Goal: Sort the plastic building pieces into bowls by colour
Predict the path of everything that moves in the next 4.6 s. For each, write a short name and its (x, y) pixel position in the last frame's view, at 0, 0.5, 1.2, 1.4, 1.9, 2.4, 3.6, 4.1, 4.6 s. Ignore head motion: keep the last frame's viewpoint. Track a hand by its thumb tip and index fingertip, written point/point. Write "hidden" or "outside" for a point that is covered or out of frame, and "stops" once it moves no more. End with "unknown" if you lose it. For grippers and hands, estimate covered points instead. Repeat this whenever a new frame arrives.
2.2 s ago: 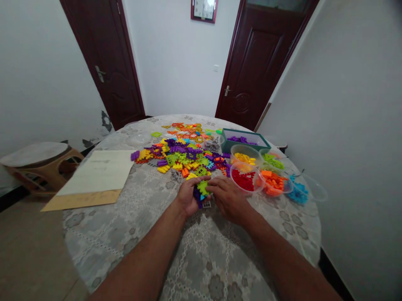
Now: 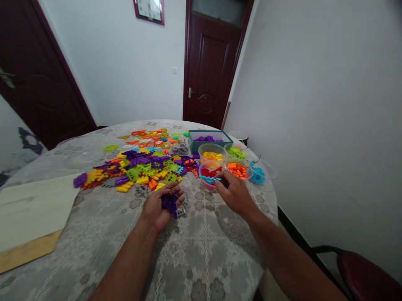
blue triangular piece: (210, 179) (262, 171) hidden hidden hidden hidden hidden hidden hidden
purple frame piece: (168, 203) (170, 202) (189, 192) (194, 191) hidden hidden hidden hidden hidden
purple toothed piece: (171, 207) (172, 204) (176, 199) (176, 199) (176, 192) (186, 193) (209, 148) hidden hidden
left hand: (172, 191)/(174, 183) (165, 186)/(173, 183) (175, 188)/(177, 183) (176, 185)/(177, 186) (175, 194)/(175, 185) (186, 192)/(184, 185) (180, 187)/(180, 191) (176, 187)/(177, 190) (166, 187)/(168, 186)
right hand: (218, 182)/(216, 181) (257, 170)/(257, 164) (197, 196)/(194, 197) (203, 195)/(201, 195) (218, 157)/(215, 156) (194, 185)/(189, 182) (213, 149)/(211, 147) (205, 193)/(201, 185) (211, 191)/(206, 185)

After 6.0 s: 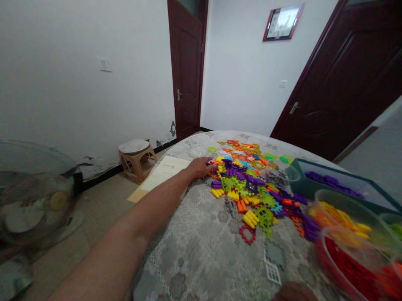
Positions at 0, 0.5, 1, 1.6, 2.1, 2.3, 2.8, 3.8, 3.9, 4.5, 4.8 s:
purple gear piece: hidden hidden hidden hidden hidden hidden hidden hidden hidden (278, 224) (291, 225)
orange frame piece: hidden hidden hidden (206, 222) hidden hidden hidden (241, 252) (239, 248) (273, 258) (279, 273)
left hand: (216, 167)/(212, 161) (217, 169)/(214, 165) (221, 183)/(212, 181) (260, 229)/(251, 219) unknown

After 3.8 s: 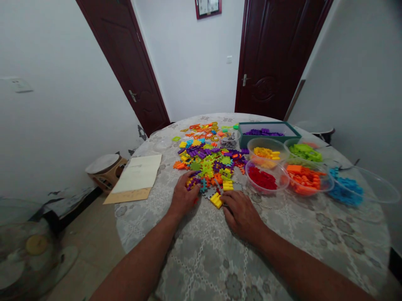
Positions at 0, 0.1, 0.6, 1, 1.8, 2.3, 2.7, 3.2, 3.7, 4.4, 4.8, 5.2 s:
purple gear piece: hidden hidden (212, 172) (219, 169) (231, 177) (246, 176) (264, 129) hidden hidden hidden hidden hidden
orange frame piece: (197, 200) (194, 198) (206, 191) (209, 197) (214, 204) (210, 197) (208, 195) (206, 195) (209, 191) (224, 183) (254, 168) hidden
left hand: (197, 185)/(196, 173) (197, 182)/(194, 170) (208, 172)/(211, 168) (213, 179)/(218, 175) (224, 187)/(228, 176) (215, 177)/(218, 169) (212, 173)/(215, 167) (208, 171)/(214, 167) (206, 170)/(208, 166) (204, 169)/(206, 166) (206, 171)/(210, 165) (207, 171)/(211, 167)
right hand: (226, 208)/(219, 199) (226, 208)/(219, 200) (234, 203)/(224, 195) (240, 193)/(233, 176) (245, 194)/(233, 179) (256, 184)/(248, 176) (268, 140)/(260, 135) (232, 181)/(228, 171) (215, 202)/(210, 197) (232, 192)/(231, 191) (260, 170)/(260, 170) (274, 169)/(272, 168)

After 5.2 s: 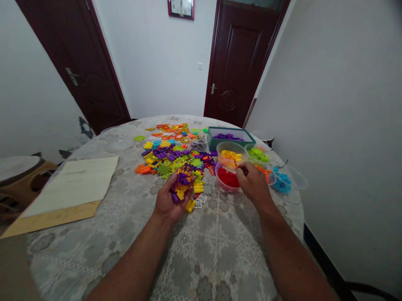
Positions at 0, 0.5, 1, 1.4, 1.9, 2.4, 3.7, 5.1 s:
purple ribbed block: (175, 196) (177, 199) (181, 200) (177, 197) (179, 198) (182, 199) (184, 202) (184, 205)
yellow flat toothed piece: (182, 191) (183, 196) (185, 195) (193, 191) hidden hidden hidden hidden
small purple piece: (183, 179) (185, 182) (183, 182) (182, 182) (184, 183) (188, 185) (236, 138) hidden
left hand: (178, 176)/(182, 171) (180, 176)/(187, 172) (180, 177)/(184, 172) (178, 176)/(183, 170) (180, 177)/(185, 170) (181, 178)/(188, 172) (185, 178)/(188, 175) (186, 176)/(195, 178)
right hand: (239, 170)/(237, 170) (201, 198)/(198, 190) (194, 205)/(187, 200) (208, 193)/(204, 189) (239, 164)/(235, 156) (219, 180)/(212, 174) (231, 143)/(229, 140) (205, 176)/(205, 172)

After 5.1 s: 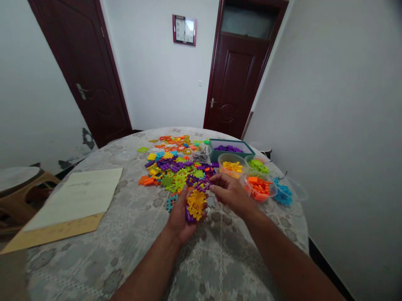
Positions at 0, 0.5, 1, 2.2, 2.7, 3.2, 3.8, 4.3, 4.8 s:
purple ribbed block: (190, 217) (188, 216) (190, 219) (189, 213) (189, 212) (189, 212) (190, 214) (187, 210) (186, 209)
yellow frame piece: (196, 203) (194, 202) (198, 204) (193, 201) (218, 175) hidden hidden hidden hidden
yellow gear piece: (196, 208) (193, 207) (196, 210) (192, 205) (193, 202) (193, 203) (195, 198) (228, 162) hidden
left hand: (191, 187)/(200, 189) (191, 191)/(198, 188) (195, 190)/(203, 189) (190, 189)/(196, 189) (190, 189)/(197, 189) (191, 188)/(198, 189) (190, 187)/(198, 190) (184, 187)/(192, 189) (182, 187)/(190, 188)
right hand: (210, 187)/(209, 183) (223, 161)/(220, 157) (207, 192)/(204, 190) (197, 214)/(193, 210) (225, 176)/(223, 178) (230, 173)/(226, 172) (202, 204)/(197, 204) (235, 163)/(233, 162) (203, 206)/(199, 202)

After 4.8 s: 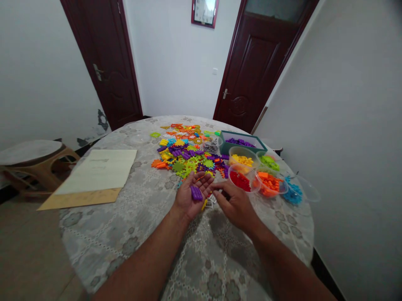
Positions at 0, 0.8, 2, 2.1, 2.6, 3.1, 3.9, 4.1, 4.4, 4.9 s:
purple ribbed block: (197, 193) (219, 197) hidden hidden hidden hidden hidden hidden hidden hidden
bunch of yellow, orange and blue pieces: hidden hidden (199, 191) (200, 192) (204, 190) (206, 189) (211, 187) (209, 186) (208, 186) (202, 184)
left hand: (193, 173)/(202, 174) (190, 172)/(197, 173) (201, 207)/(190, 178) (203, 212)/(192, 179) (203, 201)/(198, 178) (204, 197)/(203, 173) (210, 200)/(210, 176) (209, 196)/(208, 176) (207, 197)/(209, 178) (204, 194)/(205, 176)
right hand: (215, 192)/(210, 189) (222, 193)/(218, 194) (217, 195)/(217, 183) (213, 194)/(215, 185) (213, 195)/(212, 183) (214, 197)/(211, 185) (215, 195)/(213, 190) (213, 191)/(210, 186) (212, 190)/(211, 182) (208, 189)/(207, 179)

